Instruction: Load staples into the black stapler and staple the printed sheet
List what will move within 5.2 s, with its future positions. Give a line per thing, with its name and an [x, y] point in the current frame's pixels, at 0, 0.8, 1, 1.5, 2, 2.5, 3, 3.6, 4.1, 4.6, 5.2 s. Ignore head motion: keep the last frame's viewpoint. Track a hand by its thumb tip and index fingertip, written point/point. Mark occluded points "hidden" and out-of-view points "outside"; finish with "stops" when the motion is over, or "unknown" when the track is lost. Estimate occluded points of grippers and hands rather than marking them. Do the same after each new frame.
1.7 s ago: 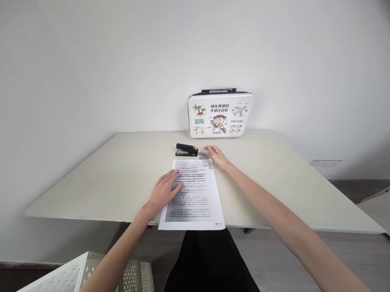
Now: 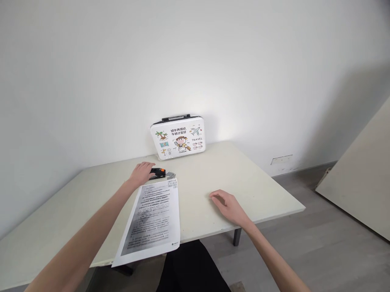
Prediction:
black stapler with orange button: [157, 173] [160, 168] [181, 180] [212, 201] stops
left hand: [156, 172]/[155, 168] [156, 169]/[157, 167] [178, 181]/[177, 178] [210, 204]/[208, 197] [200, 209]/[197, 206] [186, 211]/[185, 202] [167, 211]/[168, 197] [172, 177]/[171, 179] [172, 183]/[176, 183] [187, 201]/[190, 199] [191, 206]/[191, 206]
right hand: [213, 197]/[209, 198] [214, 196]/[210, 198] [217, 193]/[213, 195] [222, 188]/[217, 191] [220, 189]/[215, 193] [217, 192]/[214, 199] stops

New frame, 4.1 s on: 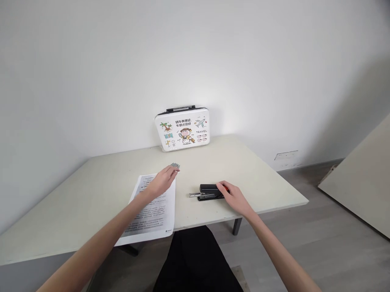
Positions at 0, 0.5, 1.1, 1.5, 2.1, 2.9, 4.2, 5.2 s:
black stapler with orange button: [211, 191] [212, 191] [212, 192] [212, 192] [214, 195] [213, 197] [213, 197] [207, 199]
printed paper sheet: [151, 206] [151, 206] [151, 206] [151, 206] [151, 206] [151, 206] [160, 247] [103, 256]
left hand: [176, 172]/[180, 173] [191, 190]/[193, 188] [194, 194]/[194, 195] [192, 197]/[190, 196] [205, 201]/[200, 197] [200, 198]/[197, 195] [183, 193]/[181, 189] [196, 225]/[204, 210]
right hand: [218, 183]/[217, 191] [218, 184]/[217, 191] [218, 184]/[217, 191] [218, 185]/[216, 189] [216, 195]/[213, 189] [215, 195]/[213, 190] [213, 198]/[212, 193] [193, 186]/[194, 189]

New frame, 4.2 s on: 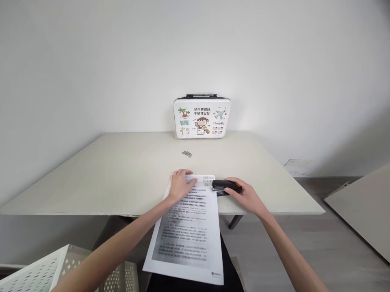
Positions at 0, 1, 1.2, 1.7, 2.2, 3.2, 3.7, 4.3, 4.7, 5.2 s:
black stapler with orange button: [226, 187] [219, 189] [219, 190] [217, 190] [217, 190] [217, 191] [217, 190] [225, 187] [230, 185] [225, 187]
left hand: [194, 179]/[192, 175] [207, 211]/[215, 199] [207, 210]/[215, 199] [208, 210]/[216, 199] [208, 210]/[216, 199] [207, 210]/[215, 199] [208, 210]/[216, 199] [208, 210]/[215, 198] [207, 209]/[214, 198] [200, 208]/[207, 196]
right hand: [226, 189]/[224, 184] [207, 173]/[205, 177] [206, 174]/[206, 177] [206, 174]/[207, 179] [206, 174]/[207, 179] [206, 175]/[205, 180] [206, 176]/[206, 181] [208, 178]/[205, 176] [205, 179]/[203, 175] [228, 180]/[227, 187]

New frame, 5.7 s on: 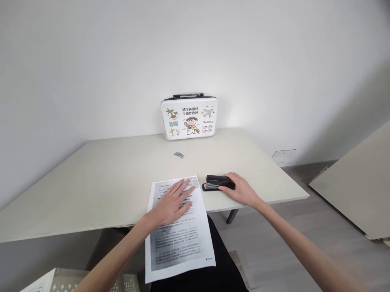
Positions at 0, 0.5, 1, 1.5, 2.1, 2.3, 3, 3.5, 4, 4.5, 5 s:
black stapler with orange button: [219, 182] [226, 171] [227, 171] [227, 171] [227, 171] [227, 170] [227, 171] [227, 171] [227, 170] [228, 171] [230, 168]
printed paper sheet: [179, 223] [188, 206] [187, 205] [187, 205] [187, 205] [187, 205] [187, 205] [187, 205] [187, 205] [187, 205] [194, 200]
left hand: [190, 204]/[195, 187] [199, 186]/[203, 173] [168, 186]/[166, 172] [168, 186]/[166, 173] [168, 188]/[167, 174] [168, 187]/[167, 175] [167, 187]/[168, 174] [168, 187]/[169, 174] [167, 187]/[167, 175] [165, 188]/[167, 175] [174, 218]/[181, 195]
right hand: [220, 186]/[222, 181] [227, 174]/[231, 172] [228, 174]/[231, 173] [229, 174]/[232, 173] [229, 175]/[232, 173] [228, 174]/[232, 172] [229, 174]/[232, 172] [228, 174]/[232, 172] [228, 174]/[231, 172] [229, 174]/[232, 172] [231, 172]/[234, 171]

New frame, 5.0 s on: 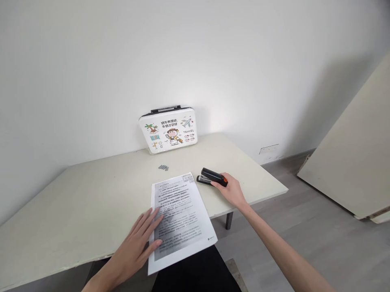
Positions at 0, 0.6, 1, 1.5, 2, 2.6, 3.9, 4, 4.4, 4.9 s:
black stapler with orange button: [212, 178] [217, 172] [216, 171] [215, 173] [215, 174] [215, 174] [174, 201] stops
printed paper sheet: [179, 217] [203, 175] [224, 164] [225, 167] stops
left hand: [159, 242]/[164, 215] [200, 193]/[195, 177] [219, 180]/[214, 167] [216, 197]/[213, 184] [218, 193]/[215, 183] [218, 194]/[218, 182] [166, 204]/[166, 205] [166, 204]/[166, 205] [165, 207]/[165, 203] [150, 212]/[150, 201]
right hand: [213, 181]/[217, 180] [219, 176]/[222, 173] [218, 175]/[221, 172] [217, 176]/[221, 173] [217, 177]/[221, 174] [216, 177]/[221, 174] [179, 199]/[180, 194] [183, 192]/[181, 193] [187, 187]/[183, 189] [179, 200]/[180, 195]

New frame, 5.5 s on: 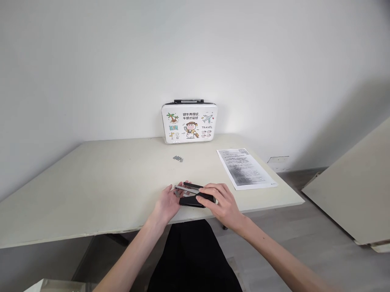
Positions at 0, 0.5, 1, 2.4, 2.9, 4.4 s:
black stapler with orange button: [197, 195] [210, 189] [179, 173] [164, 159] stops
single silver staple strip: hidden hidden hidden [258, 164] [269, 165] [270, 165]
left hand: [174, 186]/[182, 182] [180, 188]/[181, 179] [164, 186]/[165, 182] [183, 180]/[185, 182] [177, 185]/[178, 188] [174, 185]/[176, 187]
right hand: [206, 197]/[196, 200] [224, 195]/[214, 189] [181, 176]/[185, 173] [255, 166]/[252, 163] [266, 168]/[268, 163] [239, 187]/[240, 175]

